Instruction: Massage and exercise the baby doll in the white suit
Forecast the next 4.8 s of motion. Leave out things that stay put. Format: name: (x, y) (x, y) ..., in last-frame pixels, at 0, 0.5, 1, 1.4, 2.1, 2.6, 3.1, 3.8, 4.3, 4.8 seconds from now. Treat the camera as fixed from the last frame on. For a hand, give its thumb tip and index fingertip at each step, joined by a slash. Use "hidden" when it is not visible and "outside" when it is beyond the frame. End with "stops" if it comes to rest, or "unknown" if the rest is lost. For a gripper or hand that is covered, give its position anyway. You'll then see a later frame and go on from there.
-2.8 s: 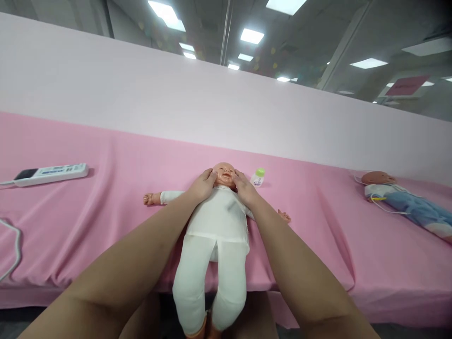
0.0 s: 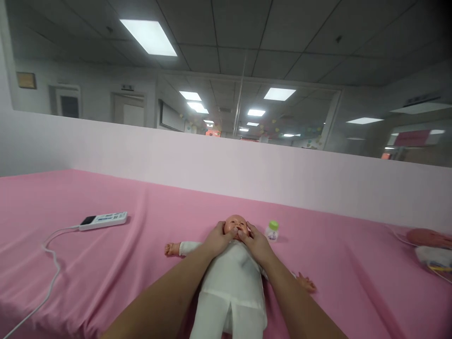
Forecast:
baby doll in white suit: (232, 289) (233, 295) (234, 301) (233, 302) (234, 304) (233, 302) (233, 306) (235, 310) stops
right hand: (240, 231)/(246, 222) (244, 226)/(244, 224) (245, 224)/(246, 223) (248, 227)/(247, 220) (246, 224)/(248, 224) (247, 226)/(247, 221) (248, 224)/(248, 223) (245, 227)/(249, 225) (249, 227)/(248, 223) (244, 227)/(248, 224)

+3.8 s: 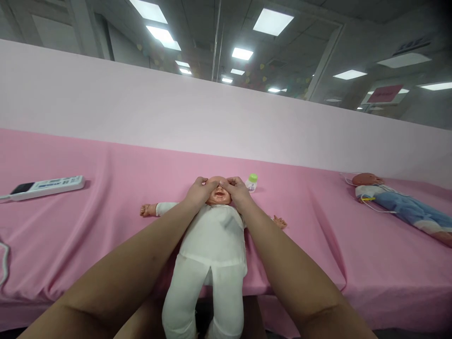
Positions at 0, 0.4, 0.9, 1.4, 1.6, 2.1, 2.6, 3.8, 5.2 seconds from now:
baby doll in white suit: (212, 251) (212, 251) (211, 253) (212, 252) (212, 251) (212, 251) (212, 251) (213, 248) (212, 240)
right hand: (221, 183)/(226, 181) (226, 182)/(225, 179) (221, 183)/(225, 180) (226, 183)/(226, 178) (223, 183)/(226, 178) (224, 179)/(224, 178) (223, 181)/(223, 177) (219, 194)/(231, 175) (220, 186)/(229, 173)

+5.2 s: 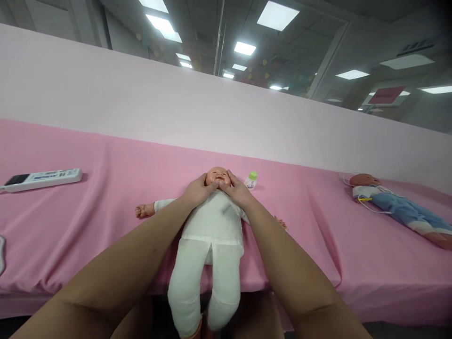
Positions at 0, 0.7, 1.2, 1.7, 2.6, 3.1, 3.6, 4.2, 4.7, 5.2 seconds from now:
left hand: (219, 181)/(216, 177) (210, 175)/(212, 175) (219, 182)/(213, 176) (214, 177)/(212, 176) (217, 180)/(213, 176) (217, 180)/(213, 177) (218, 180)/(214, 176) (218, 180)/(214, 177) stops
right hand: (220, 183)/(229, 170) (230, 175)/(229, 171) (219, 184)/(229, 170) (226, 177)/(228, 170) (221, 181)/(229, 170) stops

